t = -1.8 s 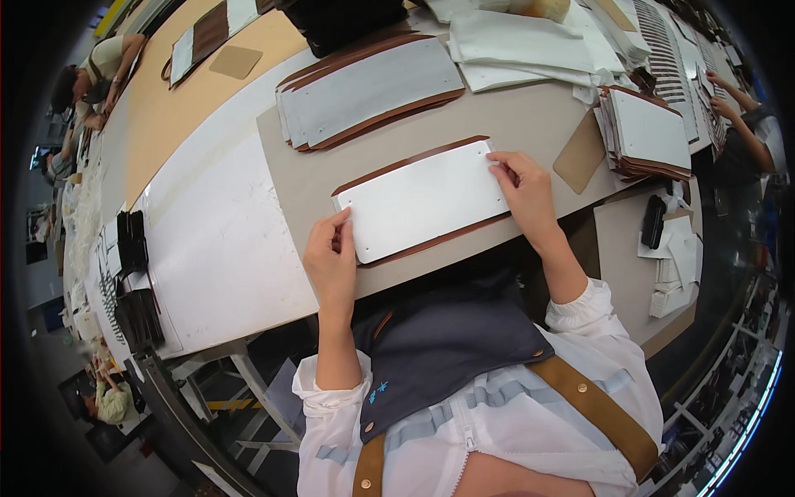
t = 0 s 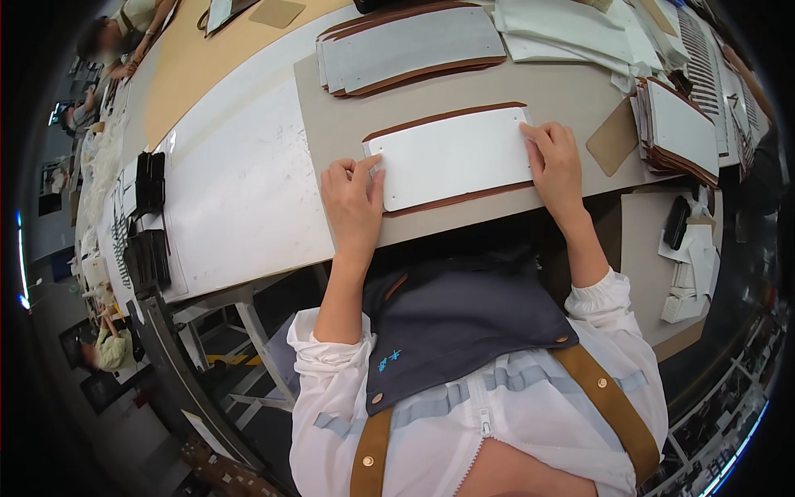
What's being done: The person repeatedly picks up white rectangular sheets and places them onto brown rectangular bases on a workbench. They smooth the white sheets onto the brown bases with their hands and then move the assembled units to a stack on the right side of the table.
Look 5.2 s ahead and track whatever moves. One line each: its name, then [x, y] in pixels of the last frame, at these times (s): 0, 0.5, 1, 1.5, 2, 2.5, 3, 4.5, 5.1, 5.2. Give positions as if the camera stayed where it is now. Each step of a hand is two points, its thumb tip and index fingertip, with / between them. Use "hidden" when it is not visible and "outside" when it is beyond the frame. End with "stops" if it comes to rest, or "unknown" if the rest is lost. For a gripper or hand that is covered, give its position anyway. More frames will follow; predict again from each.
white sheet on brown base: [452, 157] [456, 151] [456, 151] [464, 145] [687, 106] [694, 125] stops
stack of white rounded sheets: hidden hidden hidden [676, 30] [676, 30] [676, 30] [676, 30] [646, 19] stops
left hand: [378, 175]/[373, 159] [439, 170]/[429, 128] [428, 175]/[398, 127] [404, 123]/[396, 117] [375, 175]/[375, 169] [378, 188]/[378, 184] [358, 187]/[347, 166] [361, 204]/[368, 192] [358, 213]/[370, 197] [358, 214]/[371, 196]
right hand: [530, 144]/[527, 127] [441, 171]/[443, 126] [516, 135]/[521, 103] [523, 144]/[536, 118] [738, 123]/[734, 114] [597, 55]/[602, 47] [562, 53]/[564, 45] [660, 52]/[670, 58] [661, 51]/[662, 51] [666, 49]/[667, 48]

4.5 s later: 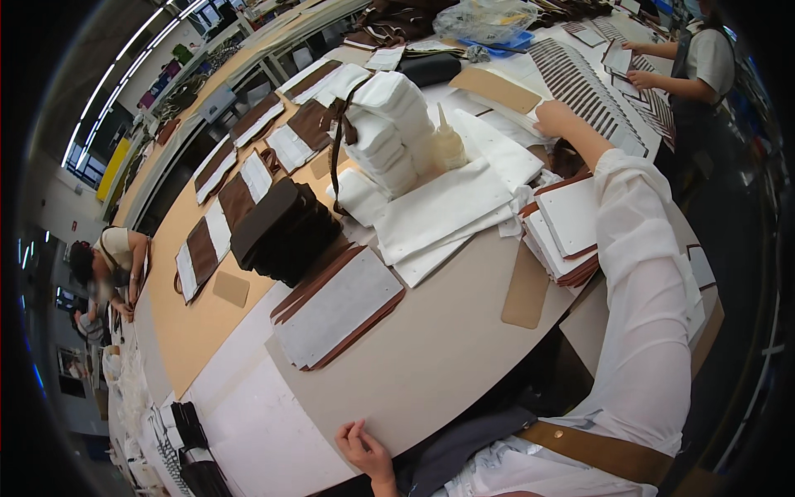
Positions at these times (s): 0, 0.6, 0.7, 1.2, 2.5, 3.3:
stack of white rounded sheets: [506, 108] [496, 106] [501, 103] [541, 103] [410, 389] [410, 390]
yellowish glue squeeze bottle: [446, 144] [446, 144] [446, 144] [446, 144] [446, 144] [468, 106]
tan cardboard template: [494, 89] [490, 90] [493, 89] [490, 105] [521, 181] [521, 181]
left hand: [359, 433]/[361, 424] [361, 438]/[364, 426] [362, 439]/[364, 425] [365, 429]/[367, 419] [376, 347]/[353, 331] [363, 343]/[353, 329]
right hand: [535, 128]/[546, 123] [536, 126]/[537, 123] [538, 119]/[538, 116] [573, 93]/[569, 90] [472, 308]/[474, 304] [463, 108]/[483, 90]

